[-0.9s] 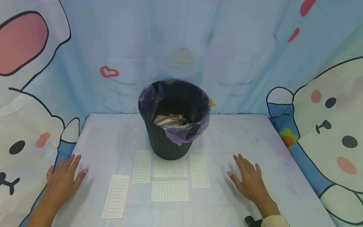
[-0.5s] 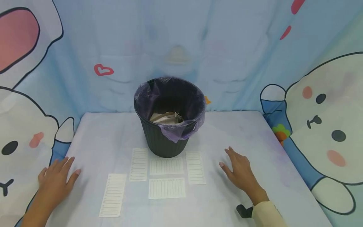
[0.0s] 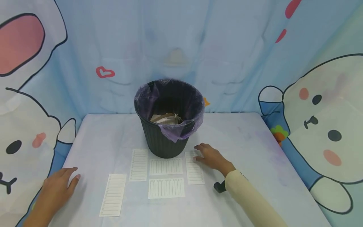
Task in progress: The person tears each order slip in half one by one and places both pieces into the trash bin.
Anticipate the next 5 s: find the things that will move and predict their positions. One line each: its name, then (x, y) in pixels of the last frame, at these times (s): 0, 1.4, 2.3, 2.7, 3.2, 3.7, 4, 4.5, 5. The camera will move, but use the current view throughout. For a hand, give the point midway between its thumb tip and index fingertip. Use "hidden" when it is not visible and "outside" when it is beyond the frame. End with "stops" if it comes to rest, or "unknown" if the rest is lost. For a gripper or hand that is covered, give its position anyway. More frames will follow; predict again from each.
white lined order slip: (195, 168) (181, 170) (151, 186) (150, 187) (153, 187) (153, 185) (154, 184) (155, 183) (156, 182)
left hand: (92, 172) (148, 167) (160, 176) (159, 177) (163, 176) (162, 174) stops
right hand: (204, 153) (196, 159) (171, 165) (166, 174) (166, 173) (166, 172) (167, 172) (169, 170) (169, 170)

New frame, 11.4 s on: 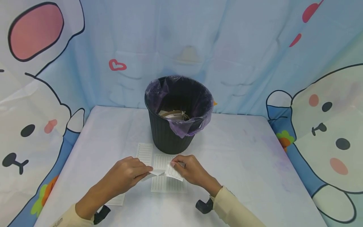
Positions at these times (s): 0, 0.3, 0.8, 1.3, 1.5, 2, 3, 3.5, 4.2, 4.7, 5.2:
white lined order slip: (167, 173) (168, 172) (168, 172) (168, 171) (168, 171) (169, 171) (179, 168) (190, 156) (196, 101) (190, 116) hidden
left hand: (161, 170) (162, 171) (161, 171) (161, 170) (160, 170) (161, 171) (159, 165) (150, 138) (159, 96) (170, 95) (173, 100)
right hand: (181, 163) (182, 163) (183, 163) (183, 162) (183, 161) (184, 161) (188, 157) (197, 148) (212, 95) (207, 95) (222, 100)

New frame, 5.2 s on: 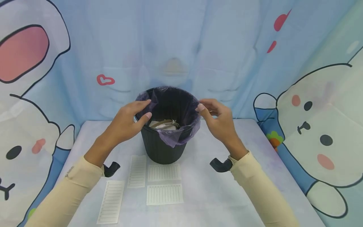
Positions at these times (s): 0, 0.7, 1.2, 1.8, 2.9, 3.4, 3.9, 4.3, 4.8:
white lined order slip: (111, 202) (111, 202) (111, 202) (114, 199) (143, 196) (144, 204) (149, 205) (152, 203) (150, 201)
left hand: (161, 109) (137, 156) (130, 182) (128, 180) (147, 169) (151, 166) (158, 182) (161, 181) (164, 178)
right hand: (208, 106) (210, 149) (205, 166) (197, 169) (163, 175) (166, 180) (165, 184) (164, 179) (164, 178)

